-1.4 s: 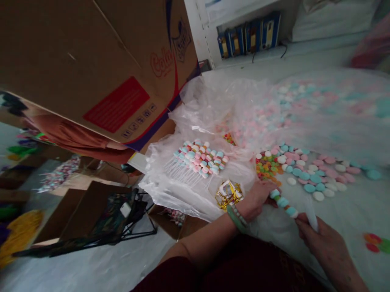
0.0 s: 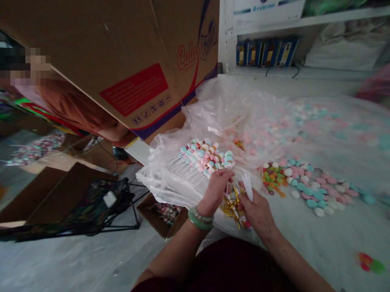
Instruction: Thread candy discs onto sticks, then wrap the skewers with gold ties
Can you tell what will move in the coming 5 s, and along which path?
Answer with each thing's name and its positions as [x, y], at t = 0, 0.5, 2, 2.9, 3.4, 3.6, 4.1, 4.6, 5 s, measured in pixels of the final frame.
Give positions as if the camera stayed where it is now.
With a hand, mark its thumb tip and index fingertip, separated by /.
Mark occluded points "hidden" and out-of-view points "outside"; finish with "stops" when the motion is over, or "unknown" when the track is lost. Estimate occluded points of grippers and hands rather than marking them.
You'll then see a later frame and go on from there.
bundle of white sticks: [248, 187] [269, 201] [368, 232] [348, 225] [319, 231] [317, 226] [314, 227] [304, 219] [320, 219]
white skewer stick: hidden hidden [345, 217] [320, 211] [299, 216] [297, 214] [296, 215] [296, 216] [306, 215]
blue and white candy disc: hidden hidden [303, 183] [294, 191] [288, 196] [287, 200] [289, 200] [295, 210] [303, 211]
left hand: [234, 172]/[234, 180] [266, 193]/[262, 200] [301, 195]/[305, 194] [288, 215]/[301, 213] [290, 194]/[293, 193] [290, 196]/[292, 195] [294, 198]/[295, 197] [295, 206]/[300, 211] [294, 201]/[296, 198]
right hand: [242, 194]/[238, 184] [260, 209]/[259, 212] [344, 216]/[340, 219] [329, 219]/[322, 223] [312, 231]/[304, 228] [308, 229]/[301, 228] [308, 228]/[301, 228] [303, 224]/[297, 228] [309, 218]/[301, 220]

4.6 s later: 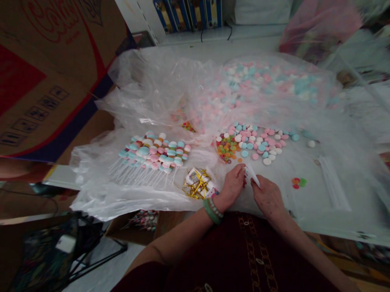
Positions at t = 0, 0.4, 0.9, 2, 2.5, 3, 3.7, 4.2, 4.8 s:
bundle of white sticks: [254, 177] [264, 172] [269, 167] [264, 173] [264, 177] [260, 180] [263, 173] [289, 170] [291, 168]
white skewer stick: [249, 177] [255, 173] [259, 169] [253, 170] [253, 174] [251, 177] [253, 177] [270, 165] [272, 164]
blue and white candy disc: [246, 173] [253, 170] [257, 167] [250, 167] [249, 170] [248, 175] [251, 174] [271, 167] [274, 165]
orange gummy ring: hidden hidden hidden hidden [240, 165] [241, 168] [257, 165] [268, 163] [270, 161]
left hand: [245, 170]/[250, 172] [243, 166]/[245, 162] [237, 157]/[238, 157] [239, 165]/[240, 167] [242, 161]/[240, 164] [244, 164]/[241, 169] [252, 165]/[247, 175] [253, 155]/[253, 152] [252, 161]/[255, 157]
right hand: [254, 181]/[251, 186] [257, 175]/[253, 178] [261, 175]/[257, 178] [259, 180]/[253, 178] [259, 180]/[253, 176] [259, 184]/[253, 181] [254, 178]/[253, 182] [273, 173]/[273, 175] [276, 171]/[275, 173]

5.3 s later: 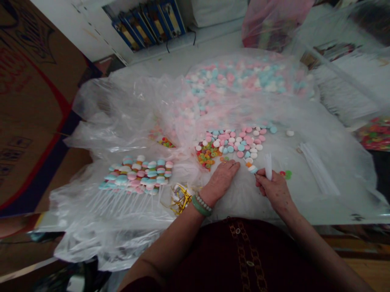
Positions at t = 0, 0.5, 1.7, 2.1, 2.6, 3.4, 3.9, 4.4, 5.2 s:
bundle of white sticks: [269, 168] [251, 177] [251, 180] [247, 182] [250, 177] [244, 175] [256, 173] [252, 173] [250, 178]
white skewer stick: [251, 167] [236, 174] [235, 176] [236, 177] [237, 177] [236, 177] [244, 175] [241, 177] [237, 179]
blue and white candy disc: [252, 169] [239, 176] [239, 179] [238, 179] [239, 179] [237, 177] [246, 176] [243, 178] [240, 181]
orange gummy ring: [249, 165] [235, 173] [235, 175] [235, 176] [235, 175] [240, 174] [242, 174] [240, 176] [236, 178]
pink and white candy disc: hidden [226, 167] [224, 168] [226, 169] [231, 171] [232, 172] [239, 171] [236, 174] [232, 176]
left hand: [235, 173]/[242, 167] [226, 164]/[229, 162] [225, 166]/[228, 162] [228, 167]/[228, 166] [232, 170]/[236, 170] [231, 170]/[234, 167] [225, 174]/[225, 166] [220, 176]/[221, 178] [227, 169]/[226, 174]
right hand: [256, 175]/[257, 177] [245, 182]/[243, 183] [245, 185]/[244, 186] [246, 185]/[244, 187] [245, 181]/[245, 186] [241, 178]/[239, 181] [248, 180]/[247, 183] [247, 181]/[247, 186] [245, 184]/[243, 187]

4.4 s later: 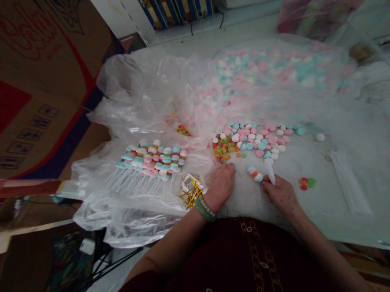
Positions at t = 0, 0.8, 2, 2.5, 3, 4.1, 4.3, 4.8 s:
bundle of white sticks: [270, 173] [268, 178] [265, 180] [268, 179] [281, 176] [307, 176] [304, 174] [309, 176]
white skewer stick: [257, 175] [253, 177] [253, 179] [253, 176] [266, 175] [288, 164] [285, 163] [289, 164]
blue and white candy disc: [259, 177] [256, 179] [255, 181] [255, 179] [266, 178] [289, 168] [286, 168] [289, 168]
orange gummy ring: [255, 174] [252, 176] [252, 178] [252, 176] hidden [288, 164] [285, 163] [288, 163]
pink and white candy disc: [252, 171] [248, 173] [247, 174] [249, 172] [265, 171] [287, 160] [284, 159] [288, 159]
red-orange gummy ring: hidden [242, 170] [241, 172] [246, 168] hidden [286, 155] [282, 154] [287, 154]
left hand: [234, 171]/[235, 173] [244, 165]/[242, 170] [247, 169]/[243, 171] [249, 164]/[247, 165] [267, 163]/[266, 167] [274, 170]/[277, 158] [272, 164]/[274, 154] [271, 167]/[274, 159]
right hand: [264, 181]/[262, 185] [261, 183]/[258, 186] [261, 185]/[258, 187] [260, 185]/[257, 186] [267, 181]/[264, 183] [287, 174]/[290, 178] stops

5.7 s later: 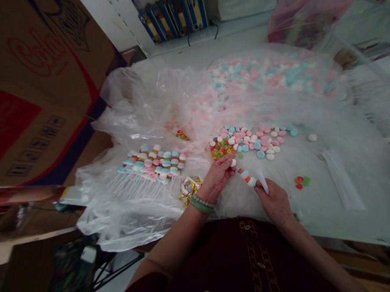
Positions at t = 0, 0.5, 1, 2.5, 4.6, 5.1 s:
bundle of white sticks: [263, 182] [263, 181] [253, 176] hidden hidden hidden
white skewer stick: [247, 178] [247, 176] [245, 174] [140, 186] hidden hidden
pale candy disc: [233, 163] [238, 166] [241, 166] hidden hidden hidden
left hand: [235, 160]/[235, 157] [238, 163]/[241, 160] [239, 165]/[245, 164] [133, 197]/[137, 193] unknown
right hand: [258, 186]/[254, 186] [258, 185]/[255, 187] [252, 181]/[249, 184] unknown

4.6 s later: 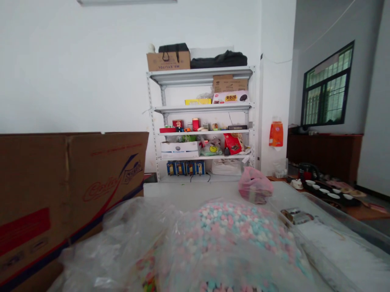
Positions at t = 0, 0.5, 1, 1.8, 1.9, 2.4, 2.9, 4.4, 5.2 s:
right hand: [245, 179]/[242, 183] [241, 186]/[233, 186] outside outside outside outside outside outside outside

